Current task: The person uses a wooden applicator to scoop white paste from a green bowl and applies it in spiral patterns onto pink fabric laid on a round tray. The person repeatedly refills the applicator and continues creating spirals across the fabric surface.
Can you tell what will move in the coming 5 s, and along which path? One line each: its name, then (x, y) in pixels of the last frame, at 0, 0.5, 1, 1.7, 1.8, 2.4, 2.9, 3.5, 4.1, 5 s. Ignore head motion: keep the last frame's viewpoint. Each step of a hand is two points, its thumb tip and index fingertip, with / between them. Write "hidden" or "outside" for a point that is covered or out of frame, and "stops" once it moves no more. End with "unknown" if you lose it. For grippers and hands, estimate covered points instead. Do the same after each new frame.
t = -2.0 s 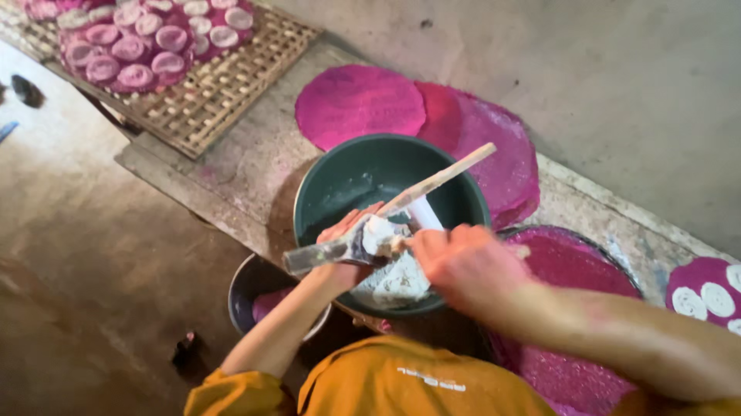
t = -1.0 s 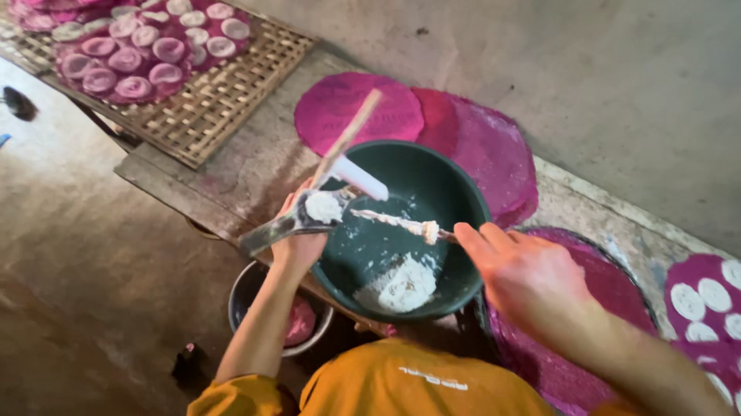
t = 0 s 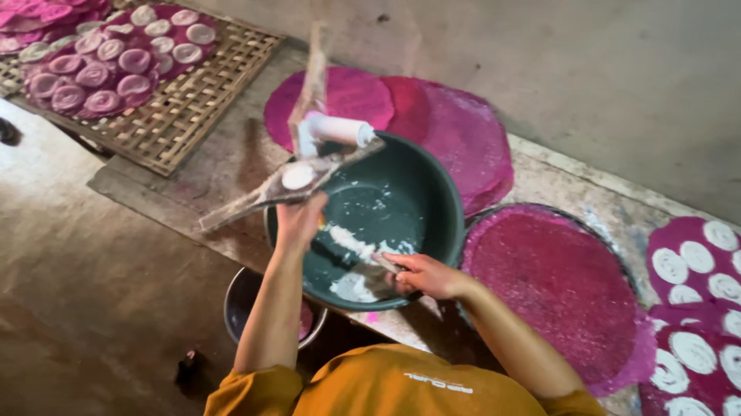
wooden dough press with plunger: (301, 168) (583, 310) (651, 302) (636, 306) (629, 305) (617, 296) (616, 283) (612, 276) (624, 270) (696, 292)
left hand: (325, 194)/(320, 169) (569, 335)/(568, 305) (648, 333)/(661, 306) (566, 256)/(583, 238) (551, 253)/(562, 241) (539, 224)/(554, 231) (545, 207)/(566, 214) (541, 199)/(563, 206) (552, 188)/(575, 197) (622, 198)/(645, 215)
right hand: (399, 271)/(380, 248) (699, 305)/(684, 249) (703, 335)/(714, 267) (689, 336)/(654, 366) (680, 334)/(651, 363) (666, 333)/(639, 352) (663, 323)/(638, 343) (652, 315)/(632, 339) (666, 305)/(644, 331) outside/(728, 368)

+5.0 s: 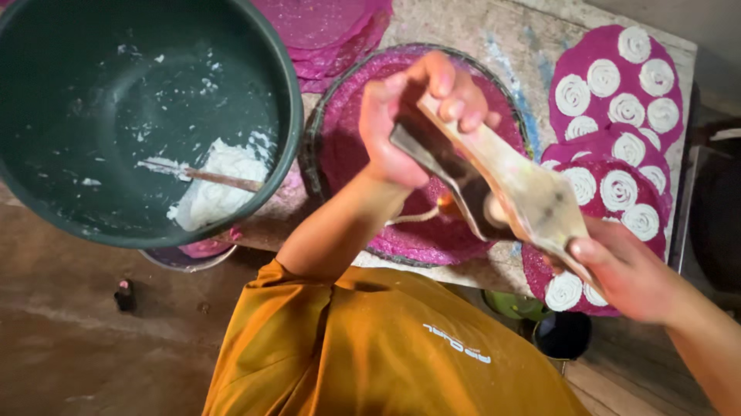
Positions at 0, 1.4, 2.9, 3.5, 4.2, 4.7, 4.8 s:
wooden dough press with plunger: (509, 196) (517, 165) (551, 205) (534, 205) (535, 208) (544, 205) (538, 205)
left hand: (396, 77)/(431, 103) (351, 224)/(350, 215) (347, 226)/(350, 220) (386, 238)/(381, 231) (384, 242)/(379, 238) (236, 180)/(248, 147) (299, 184)/(289, 163)
right hand: (574, 242)/(551, 254) (557, 225)/(499, 200) (577, 264)/(515, 229) (563, 267)/(510, 231) (562, 266)/(508, 234) (570, 262)/(511, 233) (567, 258)/(510, 230)

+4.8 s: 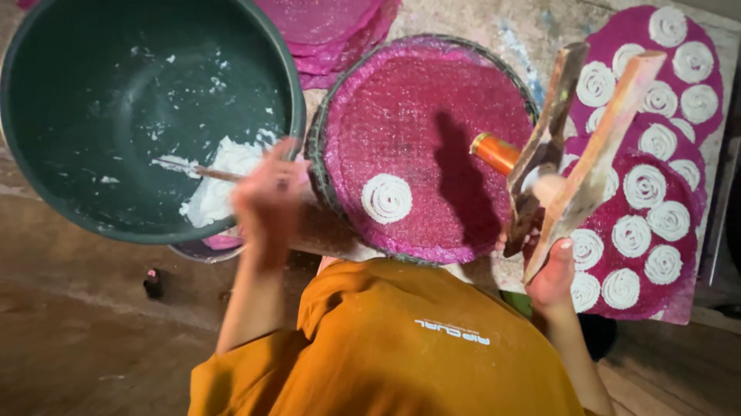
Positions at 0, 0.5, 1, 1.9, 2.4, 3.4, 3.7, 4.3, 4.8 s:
wooden dough press with plunger: (546, 185) (519, 172) (442, 186) (440, 169) (446, 172) (401, 160) (449, 174) (484, 129) (517, 123)
round tray lined with pink fabric: (426, 148) (430, 162) (423, 136) stops
left hand: (301, 170)/(291, 150) (353, 196)/(325, 160) (315, 105)/(375, 92) (307, 94)/(347, 115) (309, 84)/(353, 106) (262, 67)/(312, 91) (322, 84)/(363, 108) (424, 143)/(444, 128) (383, 142)/(384, 127)
right hand: (576, 240)/(519, 213) (551, 225)/(500, 219) (493, 201)/(473, 230) (496, 191)/(500, 209) (506, 193)/(506, 213) (456, 186)/(457, 205) (506, 194)/(504, 217) (531, 169)/(513, 176) (558, 168)/(521, 169)

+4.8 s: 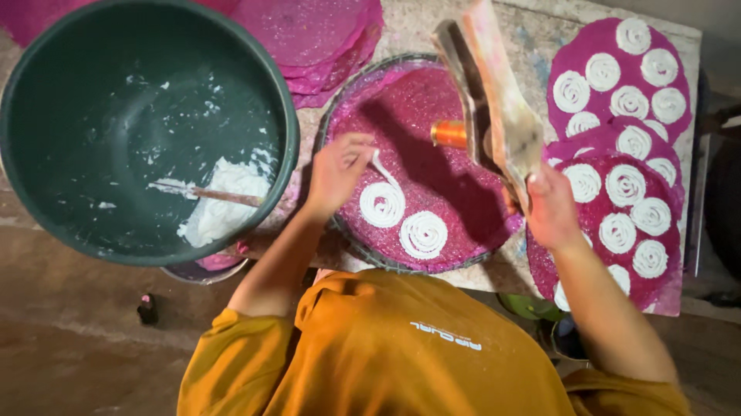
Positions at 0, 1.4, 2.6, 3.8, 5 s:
wooden dough press with plunger: (500, 129) (530, 172) (540, 177) (550, 186) (541, 183)
left hand: (371, 152)/(372, 138) (246, 175)/(220, 147) (301, 198)/(303, 189) (369, 211)/(368, 208) (356, 223)/(369, 207)
right hand: (541, 172)/(507, 173) (553, 224)/(511, 211) (560, 225)/(518, 209) (571, 231)/(526, 213) (566, 229)/(523, 209)

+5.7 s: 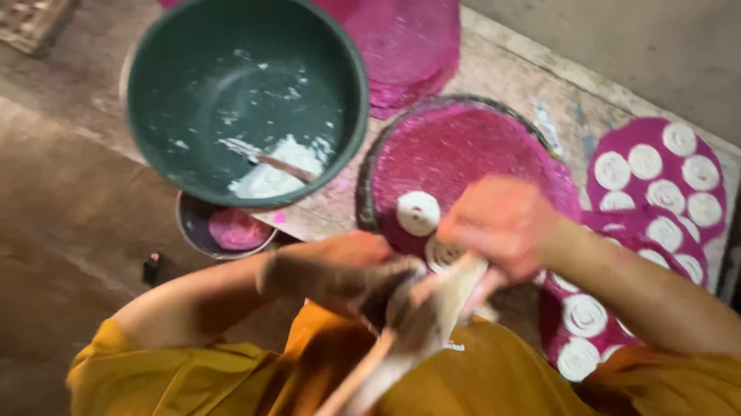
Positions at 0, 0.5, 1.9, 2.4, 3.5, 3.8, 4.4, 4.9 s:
wooden dough press with plunger: (405, 306) (151, 248) (102, 174) (30, 128) (113, 151) (78, 142) (73, 127) (51, 101)
paste-coated wooden stick: (272, 162) (272, 162) hidden (268, 175) (224, 169) (202, 164) (199, 144) (180, 86)
left hand: (386, 319)/(410, 289) (117, 280)/(161, 252) (98, 168)/(94, 139) (59, 124)/(11, 85) (131, 159)/(107, 121) (103, 163)/(60, 113) (105, 154)/(64, 100) (69, 109)/(34, 78)
right hand: (463, 314)/(452, 237) (302, 195)/(286, 183) (246, 174)/(252, 168) (180, 159)/(191, 162) (139, 178)/(137, 169) (105, 173)/(98, 164) (104, 149)/(102, 142) (85, 123)/(42, 84)

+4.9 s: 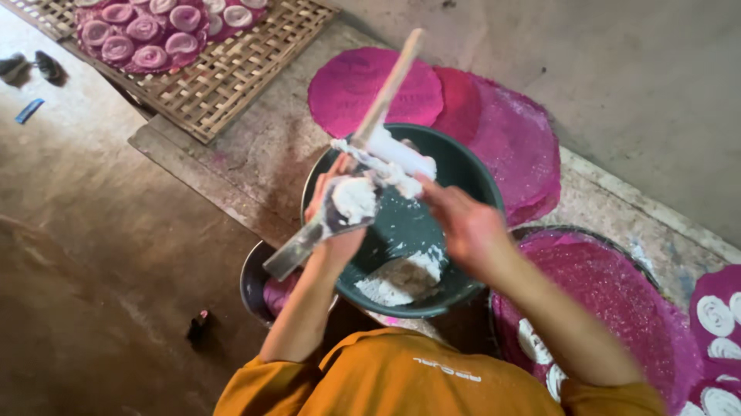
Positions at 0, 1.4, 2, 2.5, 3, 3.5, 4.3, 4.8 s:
wooden dough press with plunger: (353, 185) (539, 302) (623, 336) (728, 314) (525, 245) (455, 225) (606, 290) (614, 297)
paste-coated wooden stick: (399, 177) (372, 250) stops
round tray lined with pink fabric: (585, 312) (585, 312) (585, 312) (552, 299) (591, 303) stops
left hand: (364, 192)/(349, 167) (520, 324)/(522, 301) (608, 345)/(629, 333) (507, 252)/(492, 224) (489, 250)/(448, 181) (427, 162)/(383, 144) (522, 204)/(581, 175) (563, 220)/(577, 217)
right hand: (433, 218)/(418, 187) (615, 340)/(617, 309) outside/(657, 333) outside/(665, 335) (574, 336)/(540, 304) (486, 280)/(480, 281) (682, 336)/(601, 342) (660, 343)/(619, 360)

